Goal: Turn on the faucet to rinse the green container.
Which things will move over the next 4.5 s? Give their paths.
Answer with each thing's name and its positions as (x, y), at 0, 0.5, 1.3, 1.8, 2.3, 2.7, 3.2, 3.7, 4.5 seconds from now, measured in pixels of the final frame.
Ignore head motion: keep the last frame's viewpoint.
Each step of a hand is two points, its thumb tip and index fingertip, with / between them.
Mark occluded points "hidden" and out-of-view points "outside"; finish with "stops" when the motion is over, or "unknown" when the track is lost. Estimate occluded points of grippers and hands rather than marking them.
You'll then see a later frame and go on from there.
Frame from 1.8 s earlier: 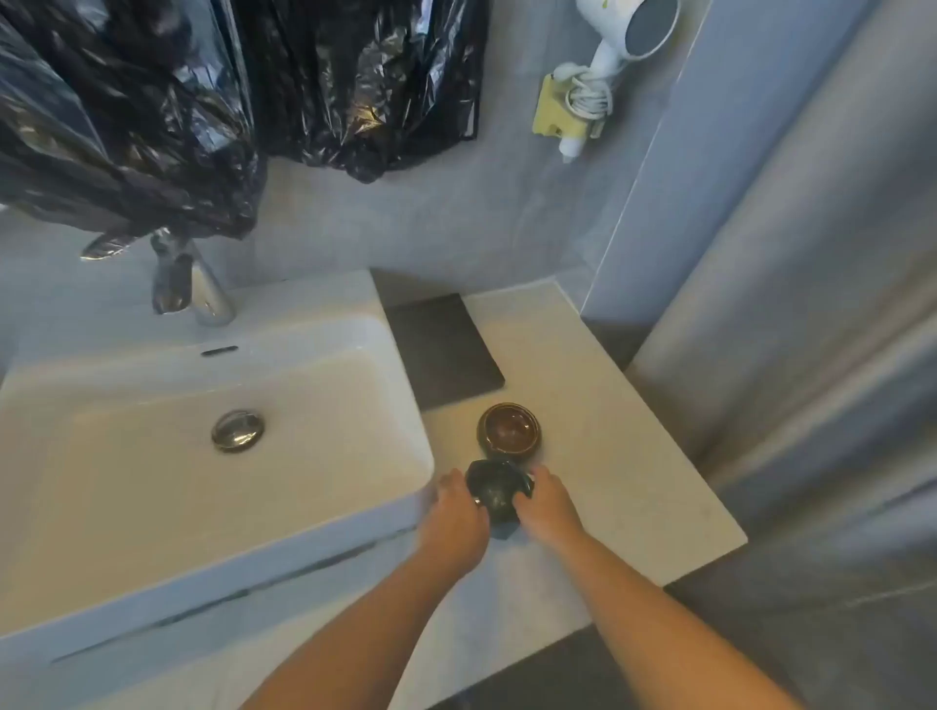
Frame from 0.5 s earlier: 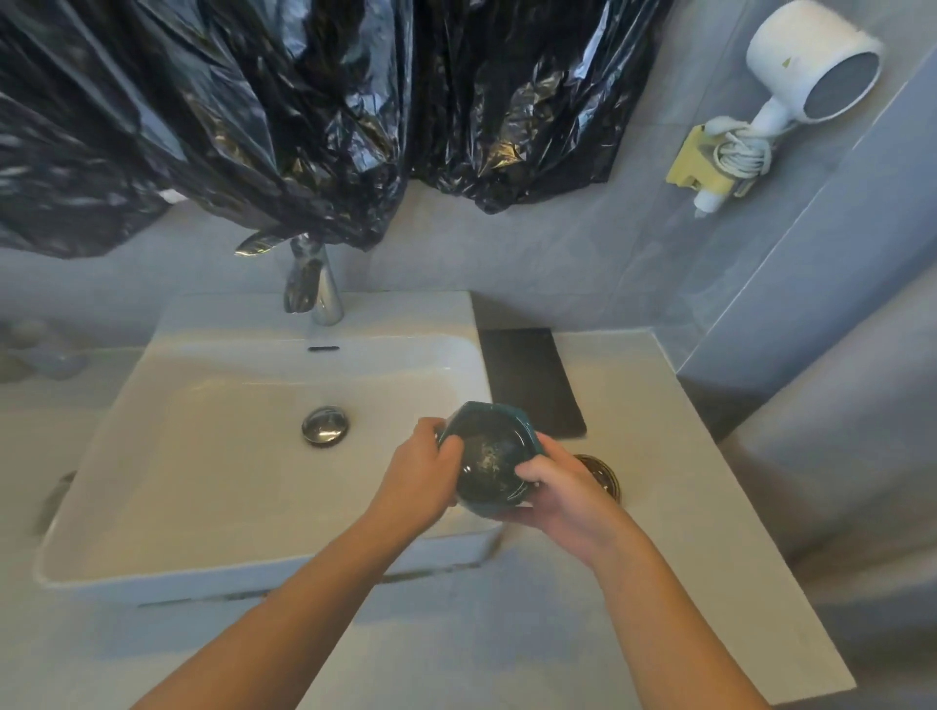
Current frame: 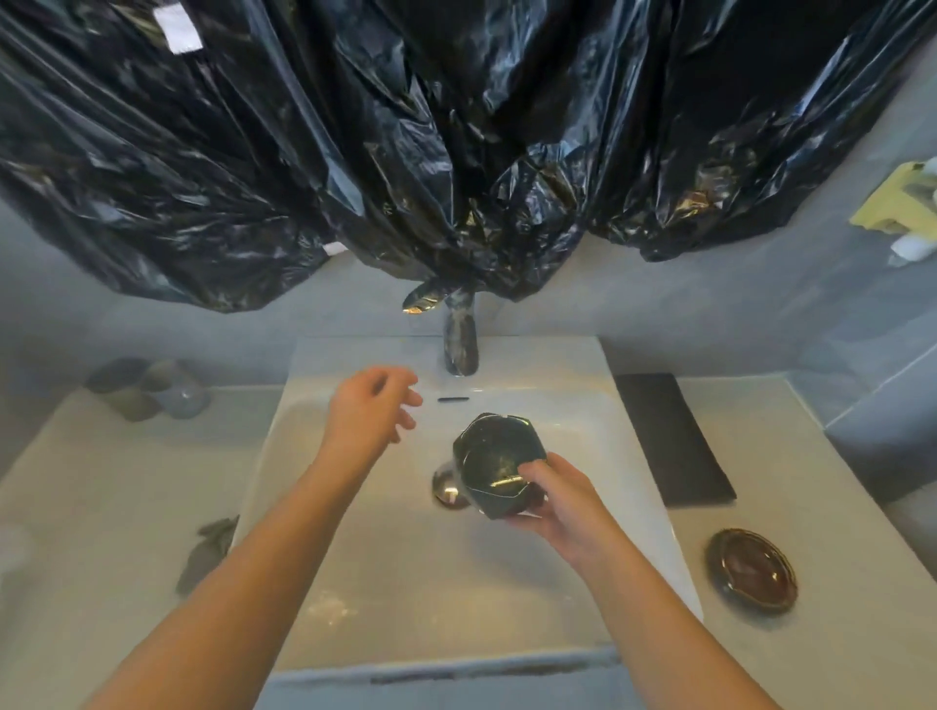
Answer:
dark green hexagonal container: (499, 464) (484, 429) (501, 420) (490, 421) (469, 419) (474, 430) (484, 441) (476, 445) (470, 437)
chrome faucet lever: (427, 297) (429, 292) (440, 283) (432, 285) stops
left hand: (402, 369)/(416, 382) (426, 290)/(425, 316) (434, 277)/(429, 300) (399, 289)/(410, 338) (474, 458)/(500, 417) (468, 470)/(485, 471) (475, 478)/(475, 480) (474, 493)/(475, 482) (482, 463)/(484, 464)
right hand: (517, 476)/(507, 463) (497, 437)/(496, 427) (511, 426)/(513, 410) (497, 426)/(506, 401) (479, 429)/(484, 406) (479, 443)/(494, 409) (500, 417)/(492, 408) (496, 415)/(477, 404) (494, 414)/(471, 402)

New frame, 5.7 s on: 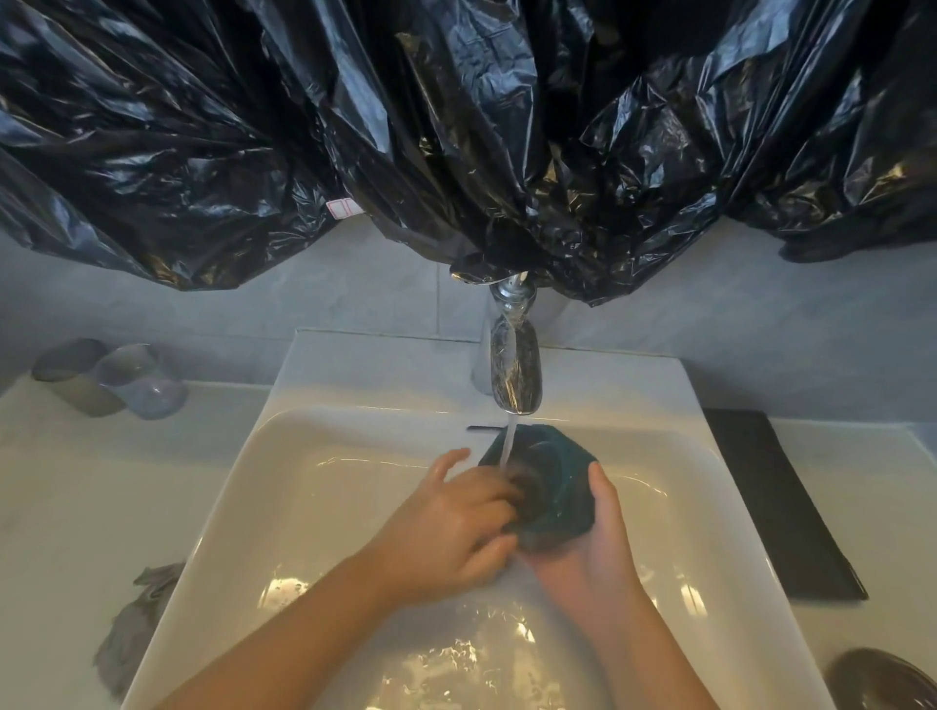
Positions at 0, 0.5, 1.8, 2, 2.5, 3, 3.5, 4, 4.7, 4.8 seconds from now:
dark green hexagonal container: (539, 485) (497, 496) (503, 491) (516, 483) (499, 494) (505, 486) (491, 484) (499, 488) (531, 473) (512, 474)
left hand: (512, 528)/(512, 521) (493, 551)/(493, 531) (476, 422)/(519, 443) (524, 440)/(539, 449) (471, 422)/(513, 447) (522, 450)/(538, 456) (460, 417)/(497, 442) (448, 446)/(488, 460) (533, 450)/(533, 454) (502, 431)/(519, 447)
right hand: (573, 457)/(516, 455) (505, 487)/(481, 469) (517, 459)/(494, 448) (531, 453)/(496, 453) (520, 446)/(497, 439) (518, 436)/(476, 445) (500, 438)/(483, 431) (522, 441)/(493, 451) (549, 459)/(511, 458) (529, 461)/(495, 464)

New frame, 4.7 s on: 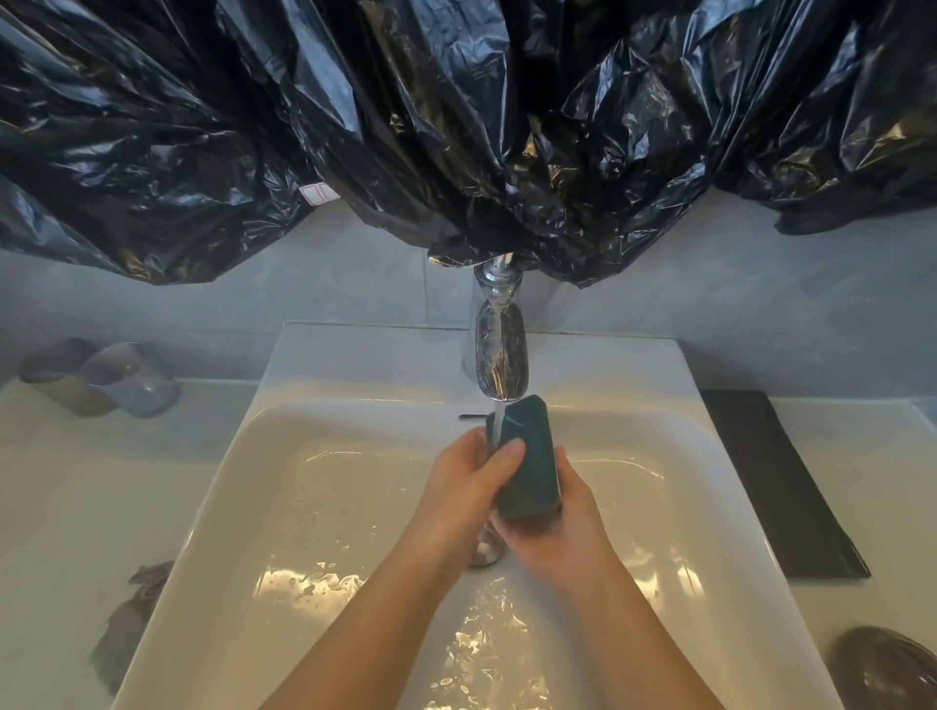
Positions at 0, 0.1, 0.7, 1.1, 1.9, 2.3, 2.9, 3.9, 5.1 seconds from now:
dark green hexagonal container: (524, 460) (504, 462) (497, 469) (485, 470) (491, 478) (485, 487) (488, 496) (508, 479) (498, 493)
left hand: (523, 437)/(525, 441) (492, 418)/(510, 434) (469, 412)/(508, 438) (460, 397)/(495, 427) (489, 423)/(504, 445) (485, 429)/(502, 446) (484, 456)/(506, 462) (494, 544)/(529, 502) (480, 556)/(498, 550)
right hand: (543, 445)/(505, 445) (523, 448)/(489, 452) (513, 436)/(468, 436) (492, 405)/(477, 421) (457, 267)/(471, 260) (467, 254)/(478, 249) (542, 403)/(536, 382) (548, 443)/(489, 438) (520, 456)/(497, 457)

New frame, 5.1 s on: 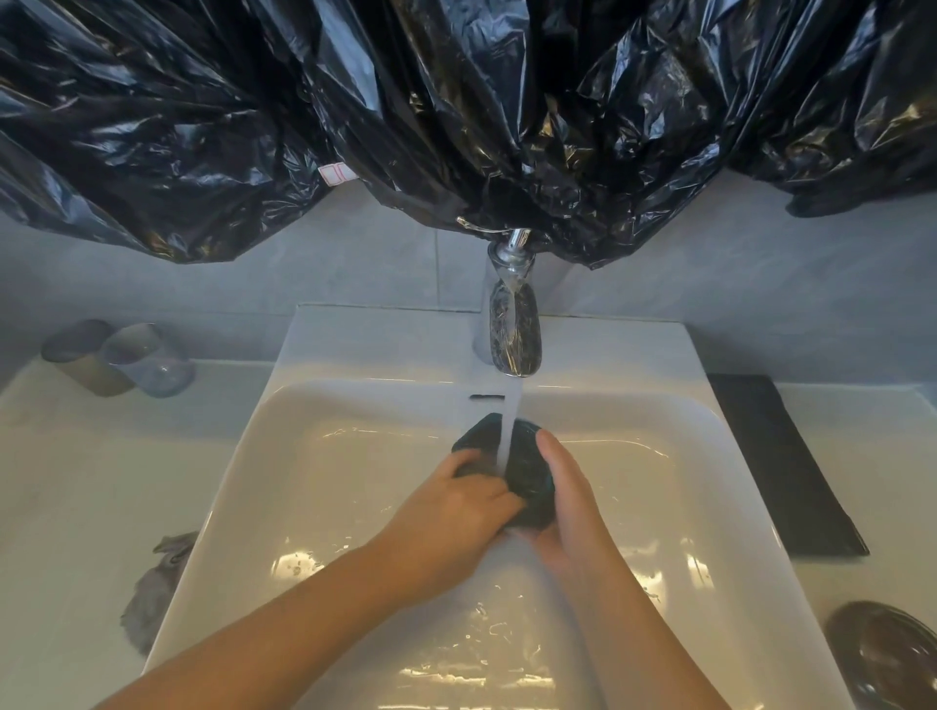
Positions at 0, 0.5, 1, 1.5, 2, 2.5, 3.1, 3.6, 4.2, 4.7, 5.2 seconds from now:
dark green hexagonal container: (508, 470) (513, 465) (511, 460) (504, 455) (505, 464) (506, 468) (510, 461) (511, 442) (506, 458) (505, 470) (505, 472)
left hand: (491, 529)/(508, 524) (476, 498)/(481, 505) (491, 536)/(497, 511) (505, 512)/(517, 497) (452, 499)/(472, 513) (471, 511)/(525, 486) (454, 494)/(479, 499) (507, 488)/(513, 499) (509, 506)/(504, 508) (452, 477)/(479, 464) (436, 502)/(454, 510)
right hand: (530, 434)/(507, 436) (530, 439)/(526, 423) (527, 449)/(533, 413) (532, 449)/(526, 422) (528, 447)/(525, 419) (530, 450)/(524, 420) (521, 445)/(534, 416) (526, 448)/(543, 410) (523, 449)/(525, 418) (519, 447)/(518, 421) (519, 454)/(513, 427)

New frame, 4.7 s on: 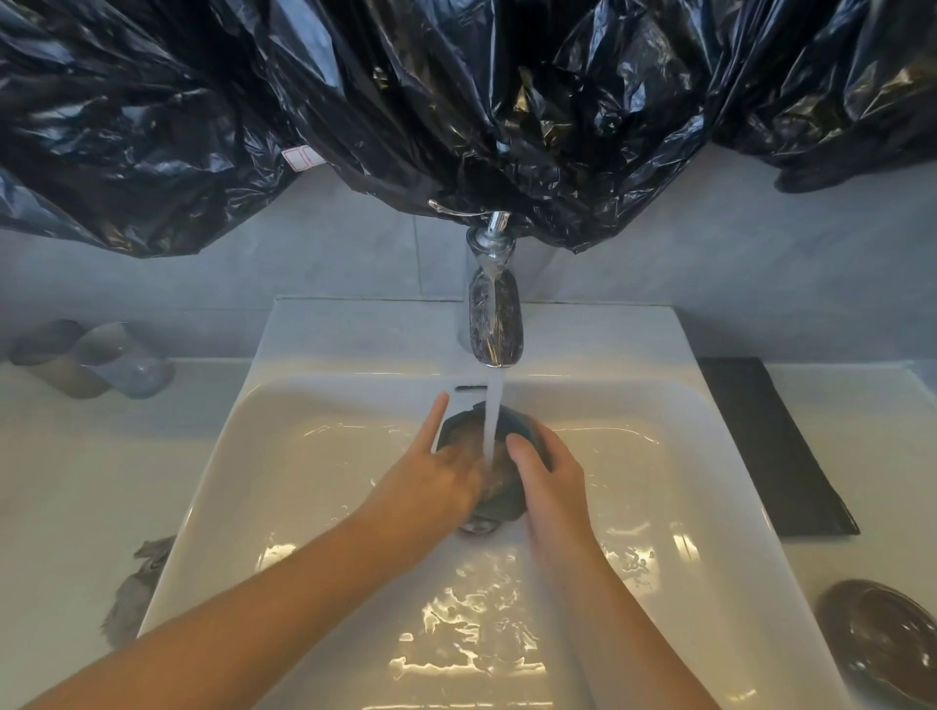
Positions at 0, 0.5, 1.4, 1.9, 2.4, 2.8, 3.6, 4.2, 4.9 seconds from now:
dark green hexagonal container: (492, 463) (492, 464) (478, 466) (486, 454) (499, 458) (499, 457) (486, 460) (475, 461) (468, 462)
left hand: (438, 471)/(466, 457) (423, 497)/(441, 504) (486, 520)/(453, 506) (507, 515)/(511, 495) (485, 504)/(485, 509) (488, 529)/(495, 446) (477, 543)/(481, 453) (521, 514)/(499, 511) (431, 417)/(478, 417)
right hand: (506, 438)/(504, 412) (506, 445)/(499, 418) (501, 451)/(488, 418) (522, 435)/(506, 413) (532, 435)/(510, 420) (524, 442)/(513, 420) (519, 442)/(506, 422) (513, 435)/(502, 418) (479, 412)/(469, 393)

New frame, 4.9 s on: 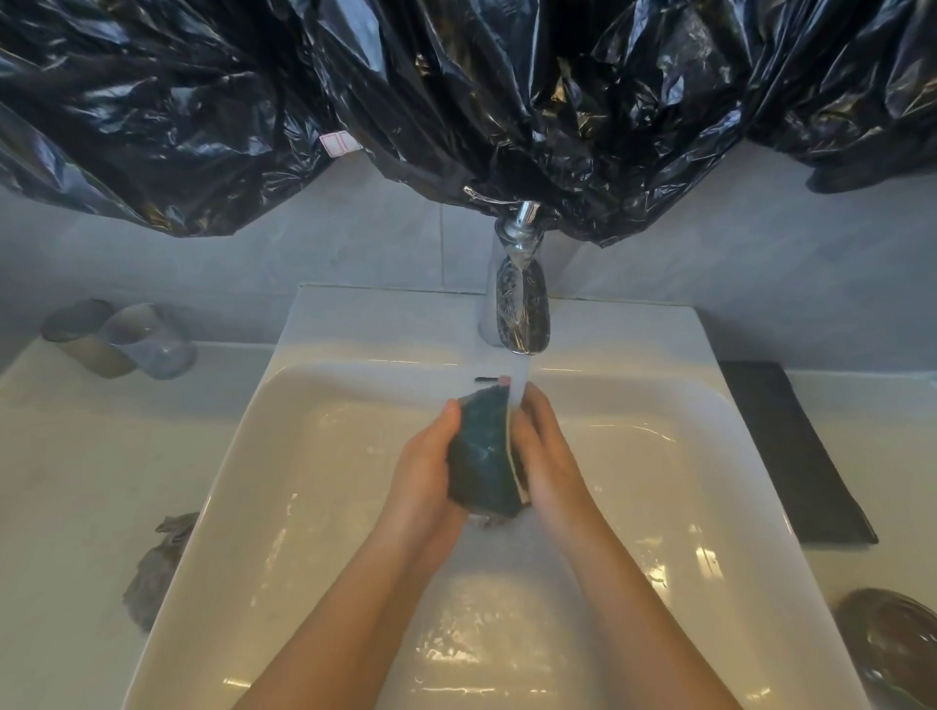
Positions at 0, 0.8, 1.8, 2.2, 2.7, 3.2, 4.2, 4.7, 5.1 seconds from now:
dark green hexagonal container: (488, 451) (522, 454) (527, 438) (501, 467) (497, 450) (513, 450) (507, 430) (509, 431) (513, 446)
chrome faucet lever: (492, 199) (492, 199) (492, 199) (492, 199) (492, 199) (492, 199) (492, 199) (489, 195) (475, 225)
left hand: (453, 405)/(499, 407) (548, 420)/(525, 393) (516, 439)/(506, 381) (517, 413)/(527, 397) (484, 388)/(515, 422) (511, 385)/(561, 436) (442, 398)/(497, 396) (441, 271)/(459, 155) (472, 377)/(439, 303)
right hand: (501, 402)/(490, 384) (547, 416)/(508, 419) (562, 412)/(524, 416) (530, 414)/(504, 425) (517, 415)/(484, 427) (529, 408)/(504, 399) (546, 405)/(511, 395) (542, 408)/(512, 405) (545, 421)/(518, 416)

